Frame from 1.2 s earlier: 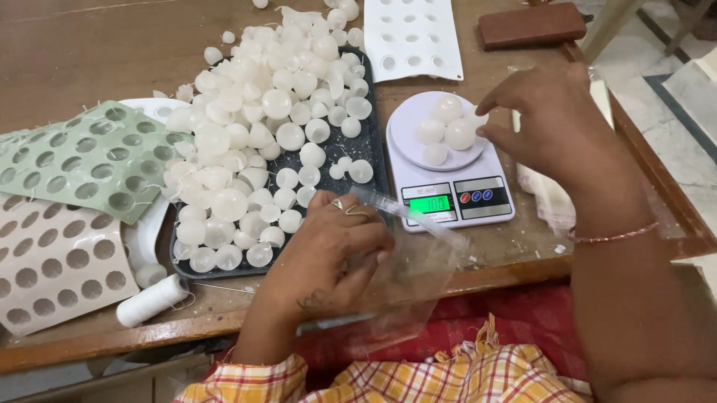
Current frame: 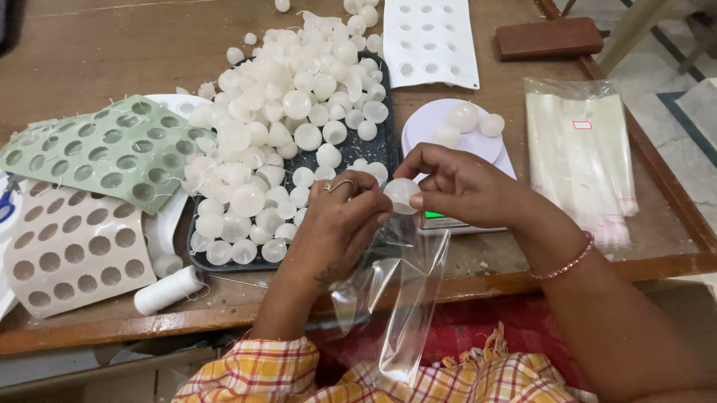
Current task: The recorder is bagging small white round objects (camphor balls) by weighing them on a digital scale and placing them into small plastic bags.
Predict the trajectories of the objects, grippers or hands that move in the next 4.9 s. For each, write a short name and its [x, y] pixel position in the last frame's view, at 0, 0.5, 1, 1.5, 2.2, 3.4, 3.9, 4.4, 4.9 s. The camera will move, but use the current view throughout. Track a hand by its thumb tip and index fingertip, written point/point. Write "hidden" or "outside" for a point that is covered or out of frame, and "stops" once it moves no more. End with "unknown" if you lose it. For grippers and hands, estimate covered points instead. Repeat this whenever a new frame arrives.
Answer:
clear plastic bag: [394, 291] [389, 285] [372, 255] [370, 247] [374, 246] [379, 253] stops
white camphor ball: [401, 195] [386, 241] [368, 296] [361, 292] [361, 290] [363, 297] [357, 305] stops
white camphor ball: [446, 135] [446, 135] hidden hidden [405, 159] [392, 277] [389, 293] stops
white camphor ball: [492, 124] [492, 124] hidden hidden hidden [388, 179] [390, 263] stops
white camphor ball: [447, 159] [447, 159] [447, 159] [447, 159] [447, 159] hidden hidden [400, 173] [393, 242]
left hand: [386, 218]/[387, 207] [386, 228]/[390, 217] [378, 221]/[384, 214] [377, 221]/[383, 213] [381, 225]/[389, 218] [386, 230]/[397, 222] stops
right hand: [414, 203]/[399, 181] [422, 245]/[418, 237] [443, 187]/[438, 169] [466, 148]/[425, 132] [409, 180]/[410, 134] [404, 183]/[407, 151] [450, 171]/[450, 148] [405, 187]/[408, 154] [472, 139]/[455, 113]

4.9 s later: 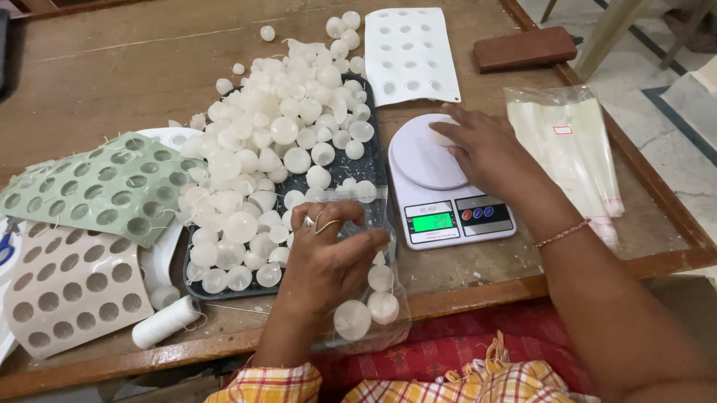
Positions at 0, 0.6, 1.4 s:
white camphor ball: [352, 320] [354, 318] [357, 297]
white camphor ball: [383, 308] [385, 306] [389, 292]
white camphor ball: [381, 279] [383, 277] [390, 268]
white camphor ball: [445, 131] [365, 203] [359, 271]
left hand: [378, 248]/[384, 237] [377, 248]/[387, 237] [345, 235]/[348, 223]
right hand: [454, 150]/[436, 127] [382, 206]/[375, 172] [410, 227]/[411, 217]

